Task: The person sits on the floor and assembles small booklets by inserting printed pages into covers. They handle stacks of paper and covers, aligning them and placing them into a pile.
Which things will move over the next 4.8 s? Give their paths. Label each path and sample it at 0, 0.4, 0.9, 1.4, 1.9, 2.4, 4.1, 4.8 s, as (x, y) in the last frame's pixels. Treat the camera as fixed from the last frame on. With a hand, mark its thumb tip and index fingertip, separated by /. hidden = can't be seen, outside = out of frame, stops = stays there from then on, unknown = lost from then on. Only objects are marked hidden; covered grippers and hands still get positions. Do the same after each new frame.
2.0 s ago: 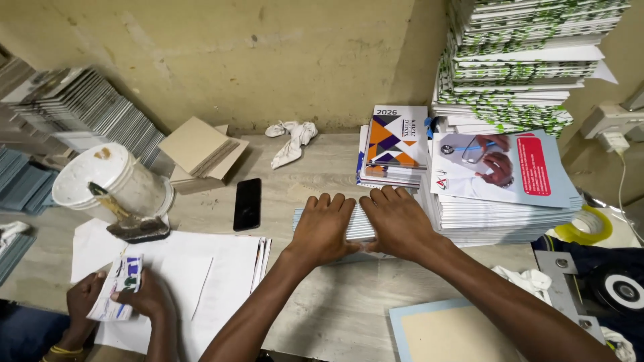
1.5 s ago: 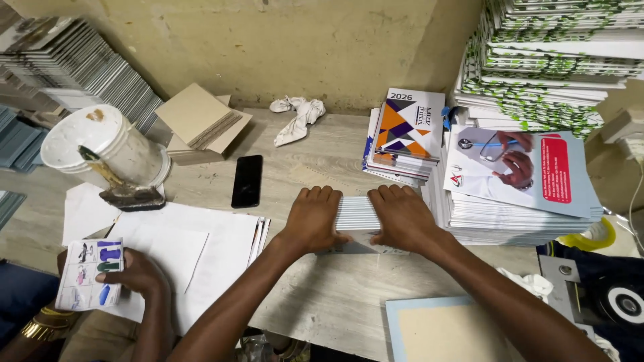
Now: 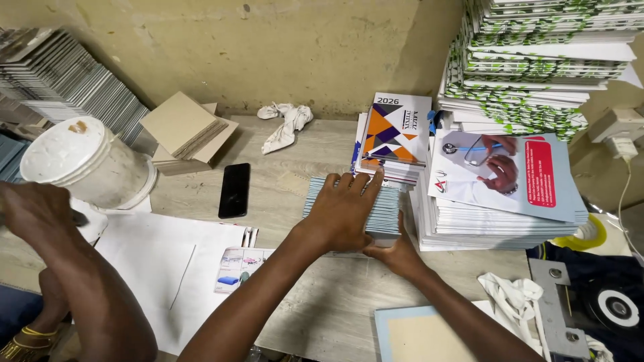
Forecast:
stack of light blue AMSL covers: (362, 208) (355, 209) (342, 217) (345, 207) (353, 204) (359, 207) (352, 199) (352, 199)
printed medical product sheet: (241, 270) (241, 270) (241, 270) (241, 270) (241, 270) (241, 270) (268, 280) outside
left hand: (369, 240)/(380, 182) (351, 235)/(360, 182) (323, 246)/(308, 203) (323, 192)/(317, 183) (331, 181)/(315, 179) (339, 176)/(331, 162) (275, 255)/(280, 256) outside
right hand: (370, 253)/(392, 214) (357, 246)/(379, 198) (346, 239)/(341, 198) (335, 193)/(344, 171) (339, 178)/(359, 172) (345, 175)/(354, 168) unknown

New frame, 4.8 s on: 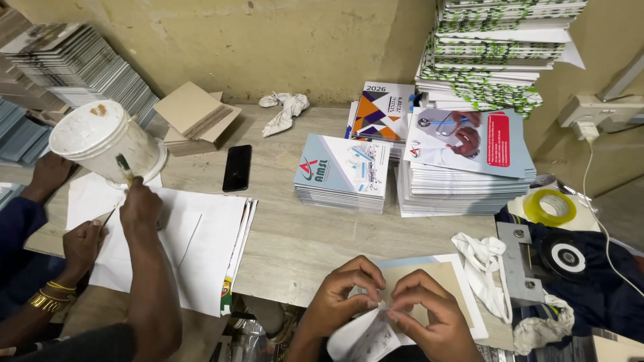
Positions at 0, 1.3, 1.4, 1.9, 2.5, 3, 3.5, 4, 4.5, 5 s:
printed medical product sheet: (364, 337) (394, 313) (395, 313) (423, 304) (419, 293) (418, 288) stops
blue-edged cardboard cover: (428, 294) (428, 294) (428, 294) (428, 294) (428, 294) (421, 305) (421, 309) stops
left hand: (378, 299)/(378, 299) (351, 270)/(351, 275) (352, 272)/(352, 275) (363, 278)/(366, 281) (361, 268)/(364, 271) (368, 268)/(368, 263) (366, 268)/(367, 265) stops
right hand: (388, 313)/(389, 307) (452, 300)/(448, 288) (449, 306)/(447, 298) (462, 263)/(459, 270) (454, 257)/(461, 270) (451, 256)/(448, 252) (450, 262)/(447, 258) (450, 262)/(448, 258) (451, 259)/(447, 257) (460, 251)/(448, 252)

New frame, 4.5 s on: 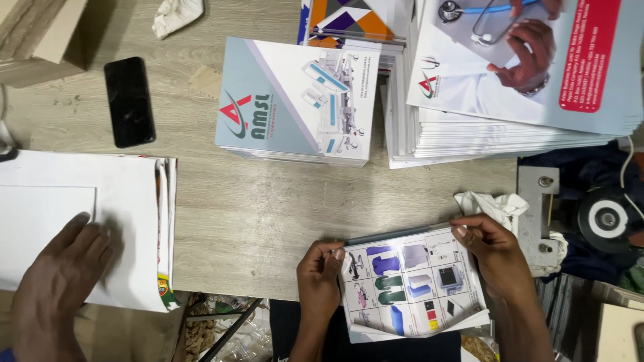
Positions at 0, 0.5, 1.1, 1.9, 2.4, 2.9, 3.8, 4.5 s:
printed medical product sheet: (413, 283) (410, 281) (415, 287) (415, 284) (413, 295) (421, 288) (404, 283) (409, 296)
blue-edged cardboard cover: (411, 280) (412, 280) (429, 308) (433, 308) (430, 322) (436, 317) (401, 295) (407, 321)
white wiping cloth: (491, 207) (491, 207) (491, 207) (491, 207) (491, 207) (477, 197) (439, 228) (377, 218)
left hand: (340, 250)/(345, 249) (340, 250)/(345, 249) (436, 304)/(431, 253) (418, 335)/(385, 295) (469, 332)/(459, 283) (364, 248)/(364, 239) (444, 356)/(429, 313) (357, 300)/(330, 265)
right hand: (457, 230)/(451, 225) (471, 223)/(453, 221) outside/(454, 324) (438, 359)/(474, 330) (474, 355)/(482, 327) (486, 206)/(494, 201) (375, 253)/(391, 274) (397, 260)/(406, 256)

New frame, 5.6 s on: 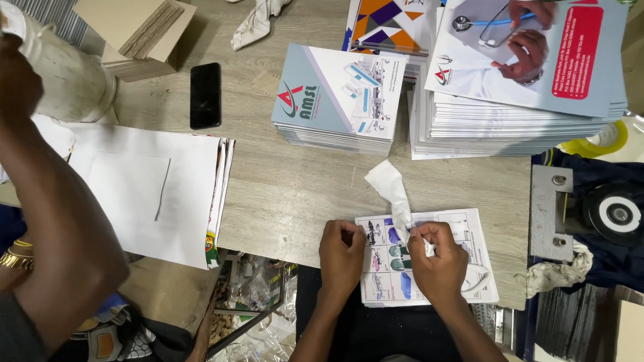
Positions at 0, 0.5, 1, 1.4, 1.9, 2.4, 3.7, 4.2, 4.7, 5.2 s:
white wiping cloth: (399, 201) (397, 199) (398, 199) (398, 198) (369, 190) (431, 196) (446, 213) (387, 275) (404, 277) (406, 262)
left hand: (360, 227)/(359, 234) (360, 228)/(359, 233) (372, 221)/(365, 218) (376, 237)/(362, 213) (465, 325)/(458, 279) (420, 245)/(383, 205) (401, 226)/(389, 210) (386, 222)/(396, 208) (396, 238)/(379, 200) (444, 350)/(430, 305)
right hand: (415, 234)/(420, 232) (414, 234)/(420, 232) (414, 234)/(420, 230) (407, 227)/(421, 228) (367, 213)/(369, 229) (474, 217)/(482, 232) (485, 246)/(473, 260) (342, 293)/(348, 309) (434, 269)/(436, 261) (396, 268)/(401, 251)

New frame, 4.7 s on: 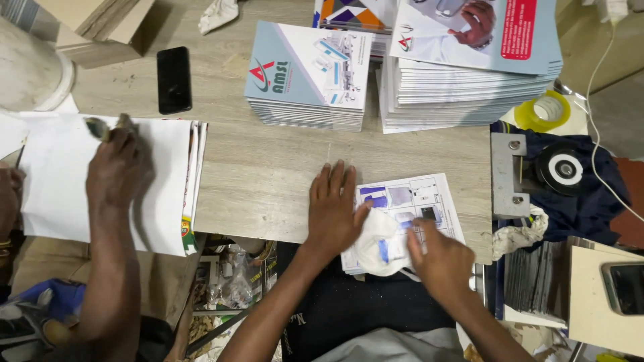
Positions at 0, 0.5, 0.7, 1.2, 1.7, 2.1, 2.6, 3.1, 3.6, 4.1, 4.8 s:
white wiping cloth: (382, 243) (386, 225) (410, 252) (397, 252) (381, 227) (422, 193) (443, 199) (482, 207) (486, 204) (490, 245) (389, 228)
left hand: (373, 206)/(355, 171) (423, 309)/(407, 267) (422, 303)/(419, 284) (419, 296)/(417, 284) (423, 299)/(415, 259) (357, 206)/(332, 181) (343, 187)/(343, 190) (337, 182)/(342, 192) (372, 197)/(357, 182) (432, 210)/(413, 173) (440, 281)/(450, 242)
right hand: (409, 233)/(411, 227) (374, 233)/(377, 217) (358, 262)/(346, 252) (350, 272)/(336, 263) (361, 216)/(360, 213) (422, 177)/(432, 198) (373, 176)/(380, 191) (424, 170)/(426, 186) (422, 179)/(427, 195) (461, 241)/(464, 264) (338, 235)/(335, 246)

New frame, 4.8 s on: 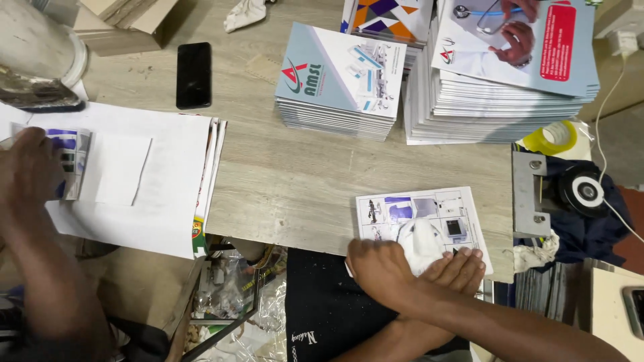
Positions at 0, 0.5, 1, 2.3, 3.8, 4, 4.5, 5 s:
printed medical product sheet: (422, 234) (425, 237) (422, 238) (418, 239) (338, 69) (345, 72) stops
blue-edged cardboard cover: (422, 234) (425, 237) (422, 238) (418, 239) (338, 69) (345, 72) stops
white wiping cloth: (418, 243) (419, 221) (513, 229) (507, 219) stops
folded printed medical product sheet: (62, 163) (62, 163) (62, 163) (62, 163) (268, 149) (269, 144) (360, 212) (437, 290)
left hand: (475, 301)/(487, 262) (469, 298)/(485, 265) (474, 313)/(469, 267) (392, 247)/(351, 215) (285, 176)/(277, 159) (282, 166)/(277, 156) (327, 212)/(337, 214) (379, 278)/(401, 269)
right hand: (365, 249)/(362, 260) (369, 230)/(373, 243) (464, 210)/(466, 235) (483, 228)/(481, 214) (394, 87)/(411, 68) (397, 158)/(401, 134) (380, 199)/(383, 176) (429, 234)/(429, 226)

